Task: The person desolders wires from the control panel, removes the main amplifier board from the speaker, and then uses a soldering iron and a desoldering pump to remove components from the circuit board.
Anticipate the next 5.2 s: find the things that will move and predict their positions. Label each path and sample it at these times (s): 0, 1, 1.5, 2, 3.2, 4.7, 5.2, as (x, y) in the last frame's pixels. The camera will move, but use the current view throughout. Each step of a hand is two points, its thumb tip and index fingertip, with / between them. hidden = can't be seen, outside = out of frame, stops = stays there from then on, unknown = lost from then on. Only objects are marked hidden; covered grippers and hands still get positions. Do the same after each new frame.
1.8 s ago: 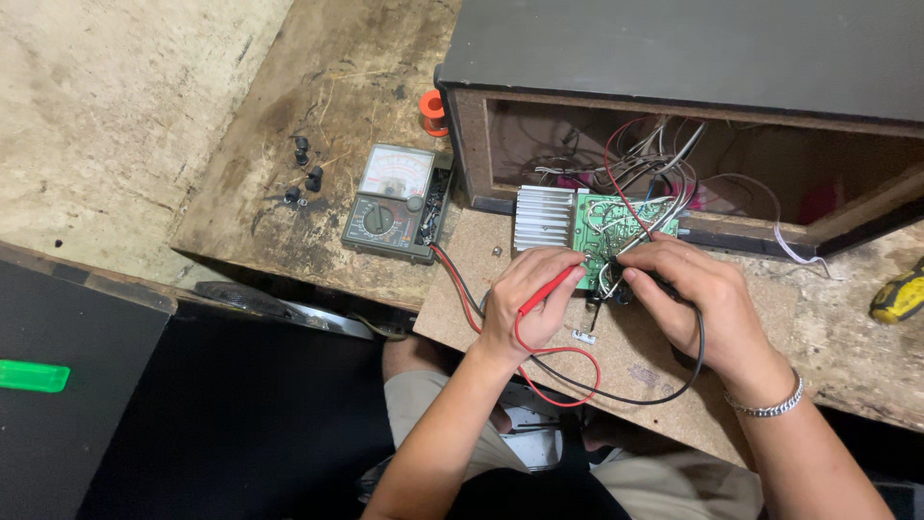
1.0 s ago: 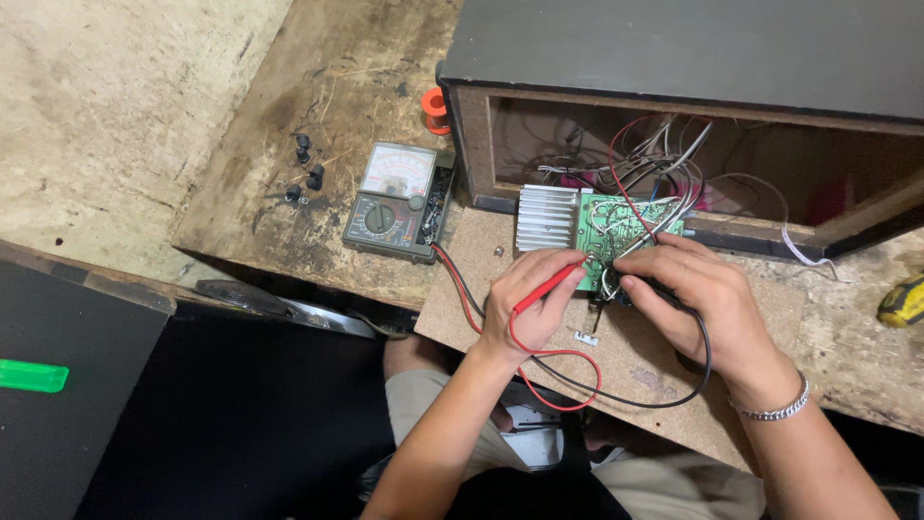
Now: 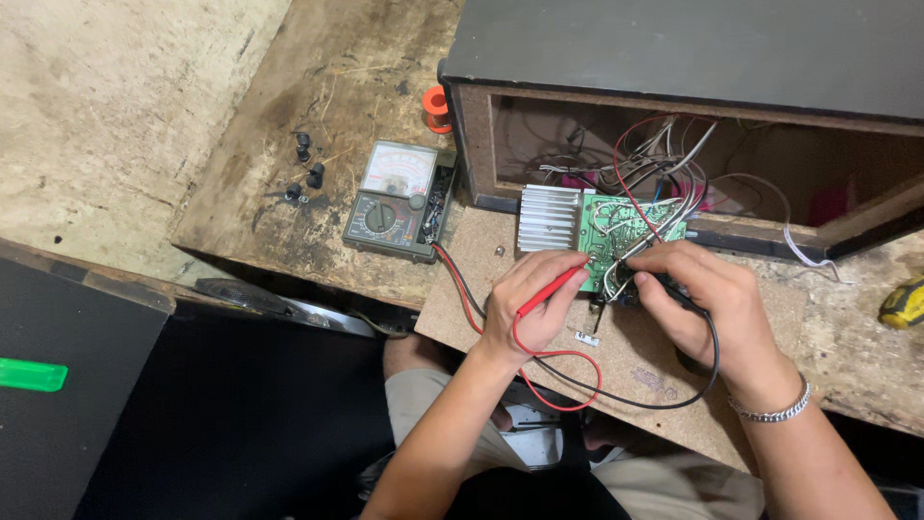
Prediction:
black multimeter probe: (674, 290) (672, 293) (668, 290) (671, 290) (655, 293) hidden hidden
left hand: (583, 273)/(584, 261) (584, 273)/(587, 263) (582, 273)/(584, 265) (583, 273)/(586, 263) (582, 261)/(581, 252) (568, 311)/(566, 286) (594, 296)/(579, 241)
right hand: (641, 278)/(632, 269) (634, 283)/(626, 269) (633, 284)/(626, 270) (633, 282)/(626, 269) (625, 285)/(617, 268) outside unknown

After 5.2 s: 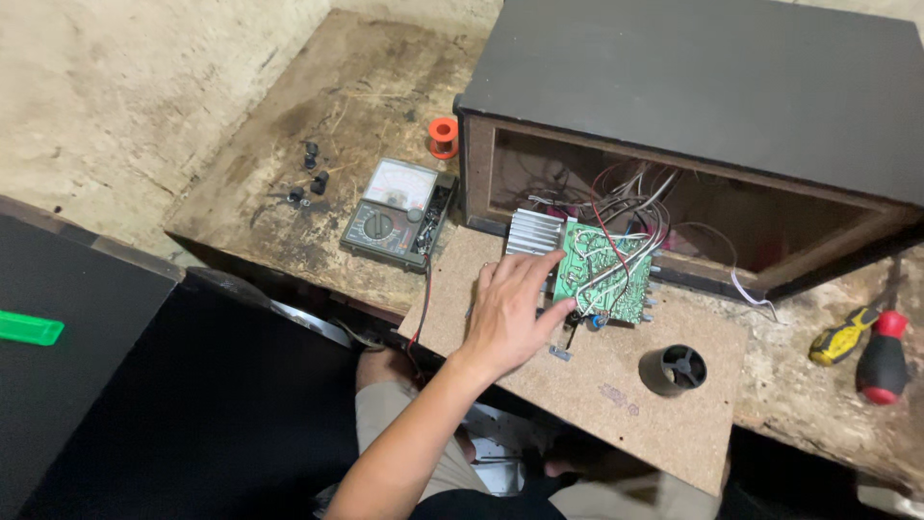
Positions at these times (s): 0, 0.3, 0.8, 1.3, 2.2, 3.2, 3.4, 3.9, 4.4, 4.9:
orange and black wire cutters: outside (839, 291) (602, 271) (640, 288) (700, 291) (706, 318) (709, 322) stops
left hand: (571, 304)/(561, 255) (572, 302)/(575, 274) (577, 357)/(610, 327) (573, 320)/(588, 310) (577, 313)/(569, 279) stops

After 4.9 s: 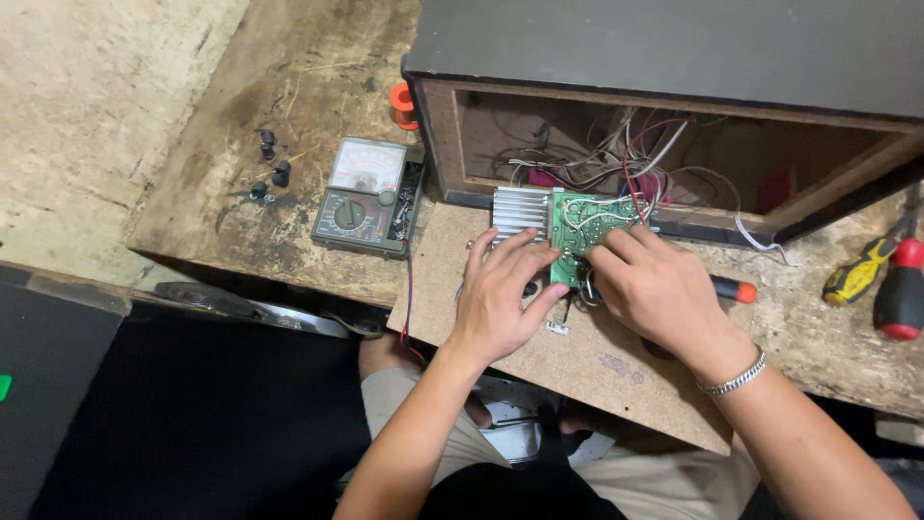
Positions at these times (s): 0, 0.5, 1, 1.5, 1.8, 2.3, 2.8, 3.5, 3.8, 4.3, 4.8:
orange and black wire cutters: (716, 287) (717, 281) (717, 279) (713, 279) (712, 284) (717, 291) (717, 292) (720, 292) (724, 298) (717, 288) (738, 296)
right hand: (604, 265)/(609, 274) (606, 267)/(594, 265) (603, 273)/(592, 263) (599, 270)/(590, 260) (601, 269)/(590, 261) (603, 268)/(592, 261) (608, 267)/(595, 264) (606, 270)/(591, 251) (613, 268)/(597, 248) (607, 263)/(596, 262) (620, 254)/(609, 252)

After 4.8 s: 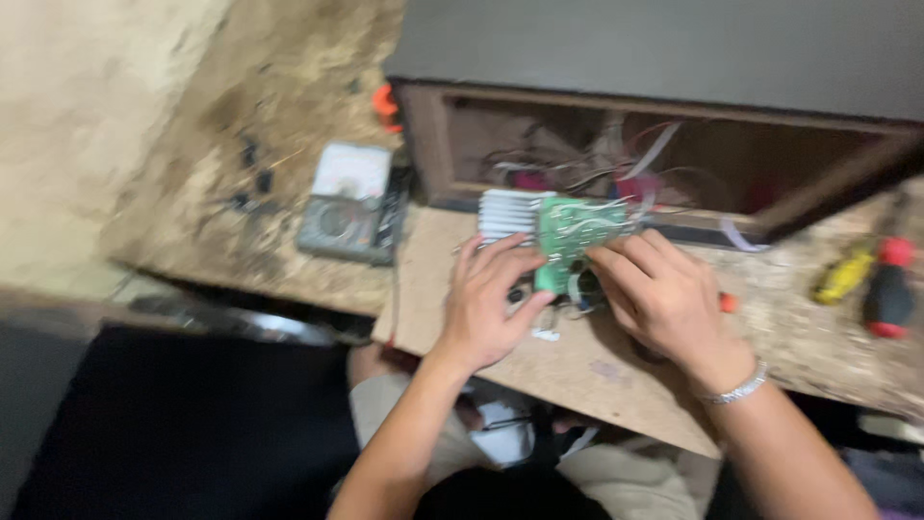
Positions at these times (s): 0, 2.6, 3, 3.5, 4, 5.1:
orange and black wire cutters: (722, 300) (806, 252) stops
orange-handled soldering iron: hidden (916, 363) (719, 429) (858, 303) (705, 272) (700, 269)
blue and yellow desoldering pump: hidden (683, 492) outside (666, 492) (378, 241) (401, 237)
left hand: (552, 297)/(540, 265) outside/(647, 491) outside (664, 519)/(648, 490) (413, 217)/(408, 187) (388, 285)/(416, 191)
right hand: (604, 262)/(593, 260) (885, 395)/outside (741, 501)/(702, 433) (881, 318)/(847, 332) (749, 284)/(735, 256) (742, 273)/(724, 257)

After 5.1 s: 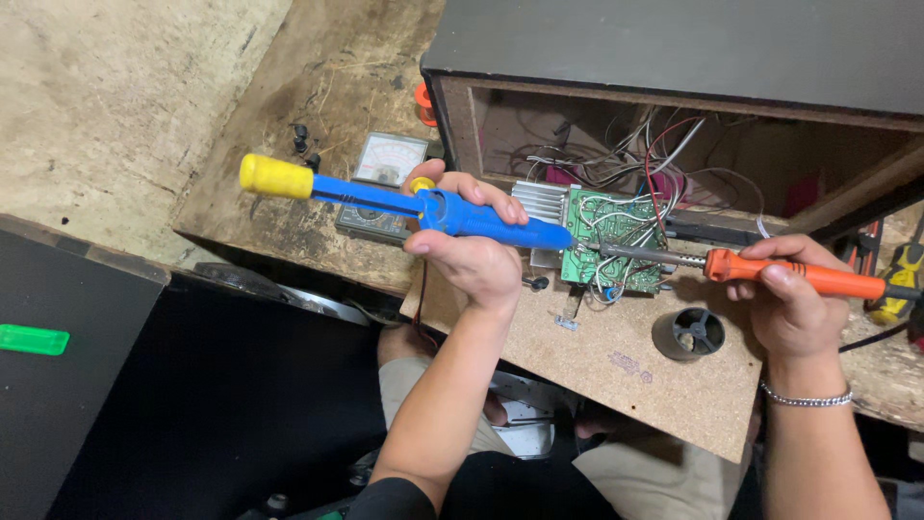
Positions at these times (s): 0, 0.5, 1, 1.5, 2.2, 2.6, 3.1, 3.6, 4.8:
orange-handled soldering iron: (726, 266) (725, 267) (763, 272) (777, 338) (839, 311) (734, 274) (723, 273) (725, 276) (752, 286)
blue and yellow desoldering pump: (424, 208) (441, 210) (407, 219) (638, 459) (601, 361) (377, 212) (417, 205) (424, 208) (432, 221)
left hand: (409, 248)/(442, 168) (436, 249)/(462, 176) (383, 254)/(440, 186) (634, 503)/(635, 432) (630, 403)/(617, 343) (386, 247)/(391, 161) (414, 248)/(433, 162) (424, 250)/(442, 166) (437, 269)/(458, 179)
right hand: (770, 272)/(754, 256) (768, 273)/(754, 256) (813, 283)/(796, 265) (855, 382)/(817, 344) (900, 337)/(875, 297) (782, 287)/(760, 262) (766, 282)/(749, 257) (769, 286)/(752, 260) (803, 306)/(778, 276)

